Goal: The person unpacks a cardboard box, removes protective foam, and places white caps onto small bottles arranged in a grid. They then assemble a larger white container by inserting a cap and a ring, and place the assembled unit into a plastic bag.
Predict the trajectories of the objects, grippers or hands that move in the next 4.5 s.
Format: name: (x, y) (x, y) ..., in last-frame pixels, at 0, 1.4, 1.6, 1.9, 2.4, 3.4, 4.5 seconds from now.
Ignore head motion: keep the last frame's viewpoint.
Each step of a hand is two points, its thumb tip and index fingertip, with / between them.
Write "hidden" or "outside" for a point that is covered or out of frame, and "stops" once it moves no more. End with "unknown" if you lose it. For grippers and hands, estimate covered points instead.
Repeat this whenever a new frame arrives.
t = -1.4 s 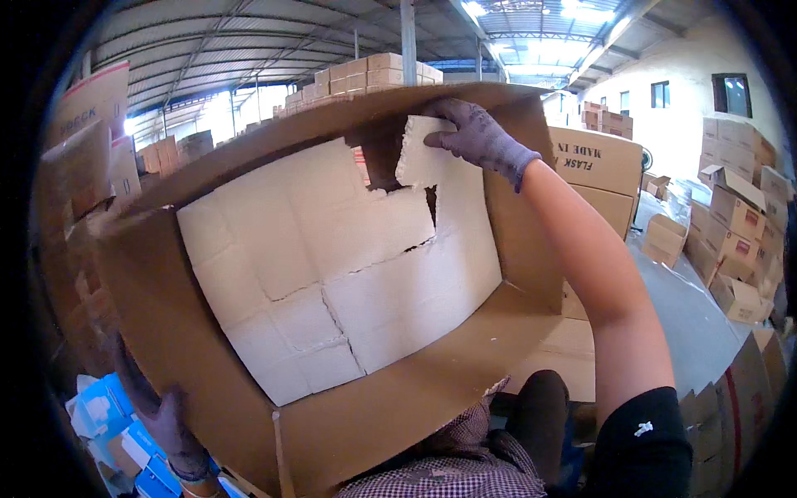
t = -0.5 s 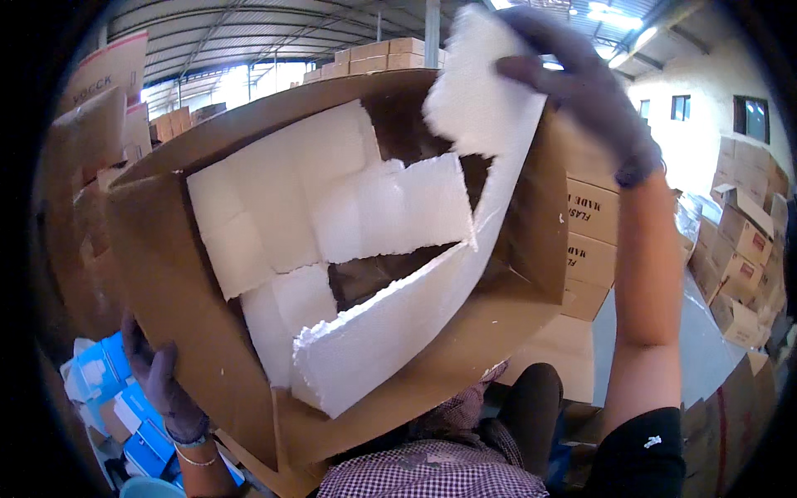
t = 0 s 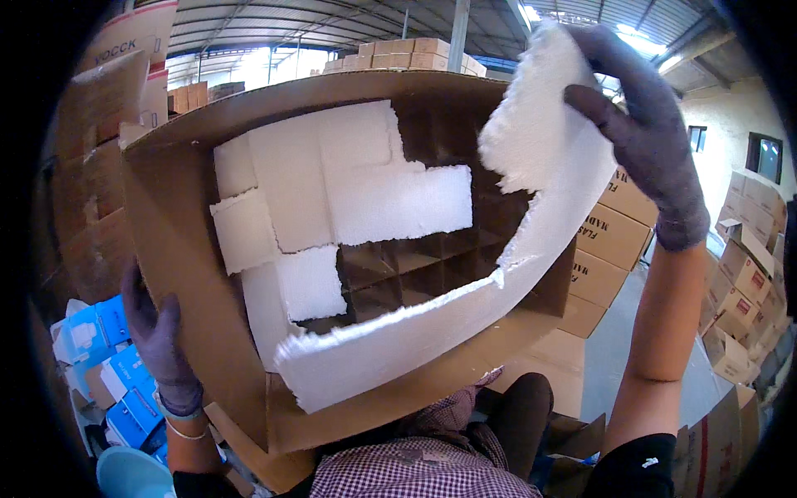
empty brown cardboard box: (349, 255) (417, 334) (417, 334) hidden hidden (411, 303) (357, 262)
torn white foam sheet: (374, 218) (418, 227) (491, 213) (593, 219) hidden hidden hidden
left hand: (168, 303)/(135, 257) (330, 92)/(325, 59) (335, 147)/(350, 79) unknown
right hand: (578, 99)/(571, 40) (505, 160)/(520, 113) (575, 118)/(587, 68) (720, 113)/(728, 103) unknown

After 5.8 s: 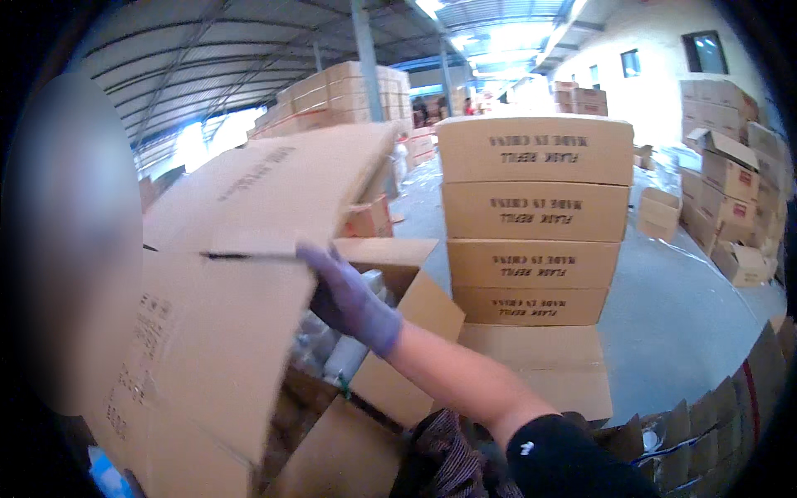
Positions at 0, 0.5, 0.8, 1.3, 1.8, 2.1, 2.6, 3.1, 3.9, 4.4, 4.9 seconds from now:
empty brown cardboard box: (218, 274) (332, 142) (409, 192) hidden hidden hidden hidden hidden hidden hidden hidden
brown flask refill carton: (536, 149) (536, 149) (536, 149) (549, 148) (557, 156) (549, 161) (530, 181) (540, 219) (543, 337) (536, 349) (538, 340)
left hand: (144, 433)/(155, 423) (347, 170)/(354, 173) (456, 178)/(440, 177) (461, 150)/(449, 160) (529, 133)/(495, 116) (507, 134)/(488, 112) (408, 144)/(435, 135) (413, 204)/(429, 198) (472, 396)/(480, 397) (459, 369)/(449, 359) (452, 294)/(432, 277)
right hand: (314, 253)/(300, 228) (533, 254)/(542, 228) (632, 208)/(639, 210) (638, 165)/(644, 171) (563, 195)/(570, 190) (597, 180)/(580, 185) (593, 220)/(566, 205) (613, 290)/(586, 274) (623, 346)/(611, 354) (621, 353)/(609, 361) (653, 287)/(649, 291)

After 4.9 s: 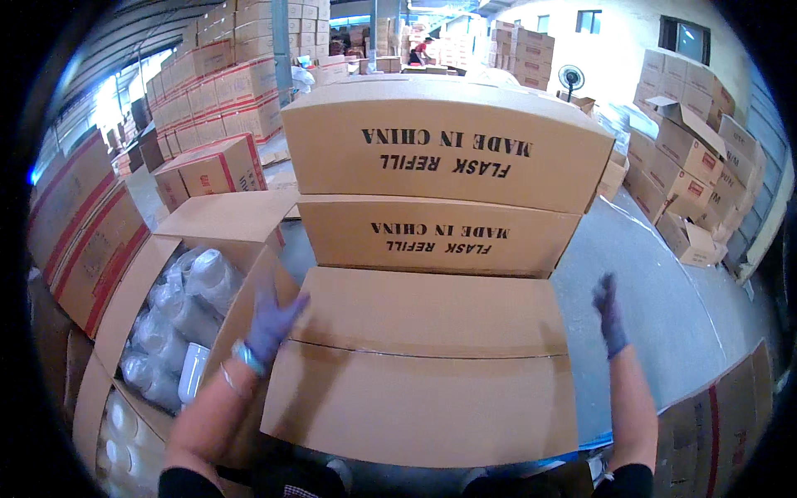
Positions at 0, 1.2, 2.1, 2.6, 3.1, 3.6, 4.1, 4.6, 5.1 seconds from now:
brown flask refill carton: (446, 143) (433, 285) (444, 346) (436, 420) (429, 375) (424, 392) (431, 373) (444, 274) (444, 274)
left hand: (282, 300)/(252, 272) (220, 412)/(237, 380) (206, 307)/(226, 300) (100, 373)/(130, 361) (279, 454)/(271, 447) (355, 478)/(353, 447) (172, 347)/(153, 322) outside unknown
right hand: (596, 273)/(586, 273) (618, 398)/(609, 371) (637, 341)/(620, 342) (718, 361)/(667, 355) (548, 489)/(555, 452) (507, 473)/(513, 449) (699, 343)/(707, 341) outside/(427, 497) (387, 444)/(386, 438)

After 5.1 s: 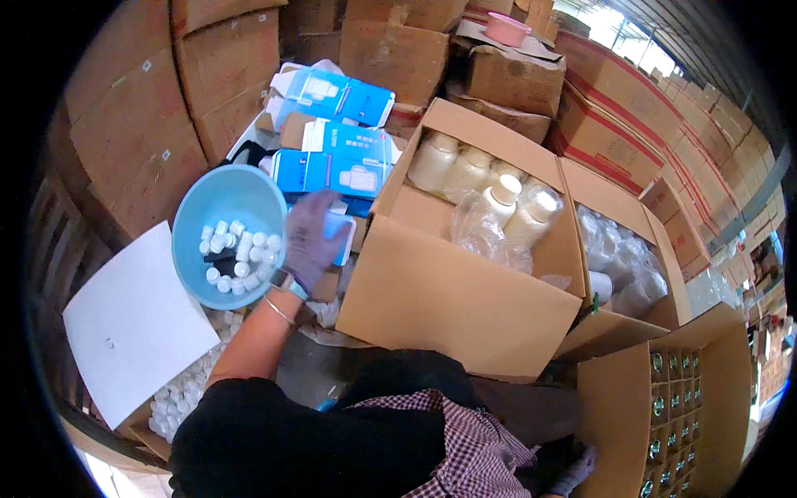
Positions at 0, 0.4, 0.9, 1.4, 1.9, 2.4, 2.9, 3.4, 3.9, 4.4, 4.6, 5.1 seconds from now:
light blue plastic basin: (230, 237) (226, 232) (432, 88) (676, 470) outside outside outside hidden hidden (713, 417) (638, 390) (577, 374)
black phone and black case: (224, 263) (224, 263) (403, 74) (661, 441) (631, 479) (624, 478) (669, 463) (704, 339) (655, 353) (682, 377) (644, 411) (306, 178)
batch of white caps: (239, 255) (232, 251) (399, 93) (673, 471) outside outside outside (654, 452) (647, 380) stops
left hand: (349, 231)/(335, 201) (270, 254)/(266, 245) (396, 174)/(413, 158) (609, 438)/(621, 441) (608, 477)/(634, 458) (622, 497)/(653, 456) (684, 474)/(689, 463) (708, 316)/(706, 309) (667, 331)/(667, 329) (708, 352)/(708, 355) (673, 409)/(674, 383) (294, 164)/(297, 157)
right hand: (580, 446)/(579, 444) (572, 443)/(573, 441) (576, 438)/(577, 431) outside outside outside outside unknown

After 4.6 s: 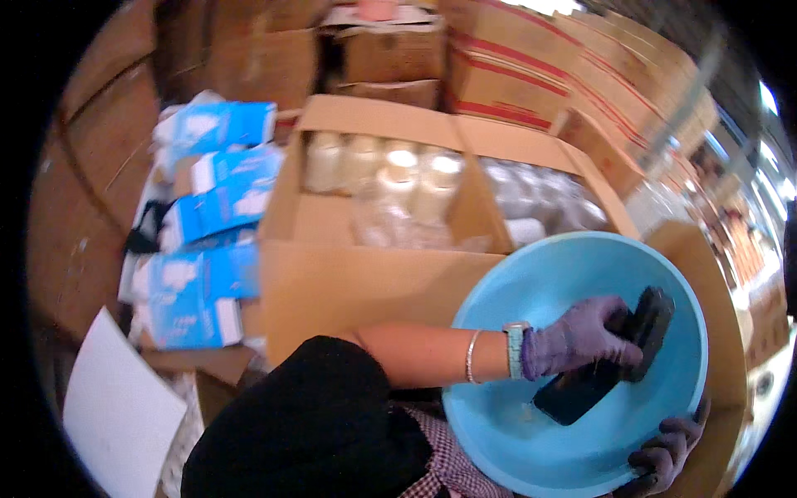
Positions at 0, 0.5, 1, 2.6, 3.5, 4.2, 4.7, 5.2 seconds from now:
light blue plastic basin: (575, 364) (520, 358) (519, 383) (525, 387) (482, 366) (500, 383) (515, 403) (566, 412)
black phone and black case: (606, 361) (188, 235) (152, 252) (157, 338) (176, 332) hidden hidden hidden
flattened blue product box: (197, 296) (197, 296) (197, 296) (190, 298) (185, 277) (192, 281) (192, 281) hidden
left hand: (636, 359)/(632, 325) (169, 226)/(172, 217) (145, 243)/(145, 256) (157, 330)/(163, 334) (178, 331)/(173, 329) (166, 340)/(148, 342) (241, 235)/(243, 222) (519, 290)/(528, 291)
right hand: (648, 469)/(646, 453) (625, 453)/(619, 430) (609, 466)/(611, 444) (622, 445)/(610, 435) (578, 414)/(582, 417) (589, 441)/(583, 443) (577, 460)/(570, 464) (536, 496)/(551, 485)

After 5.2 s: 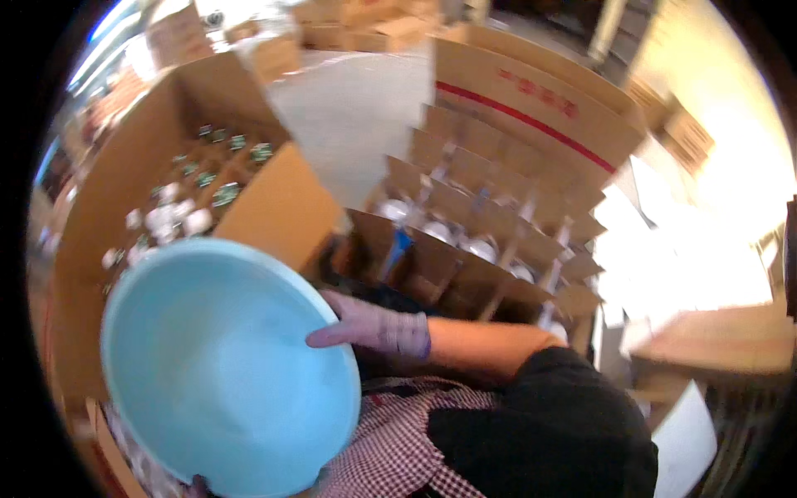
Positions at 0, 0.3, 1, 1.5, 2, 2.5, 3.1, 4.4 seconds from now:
light blue plastic basin: (230, 367) (422, 232) (616, 460) (609, 468) (612, 459) (623, 444) (652, 447) (429, 199)
batch of white caps: hidden hidden hidden (573, 464) (589, 435) (601, 419) (647, 420) (428, 212)
left hand: (198, 476)/(192, 460) (208, 284)/(216, 253) (269, 303)/(269, 297) (266, 320)/(268, 314) (274, 325)/(277, 318) (274, 331)/(276, 324) (287, 324)/(290, 317) (150, 317)/(133, 314)
right hand: (313, 347)/(301, 311) (557, 317)/(543, 298) (595, 489)/(632, 489) outside (595, 485)/(602, 489) (586, 482)/(586, 479) (620, 490)/(615, 480) (225, 287)/(205, 259)

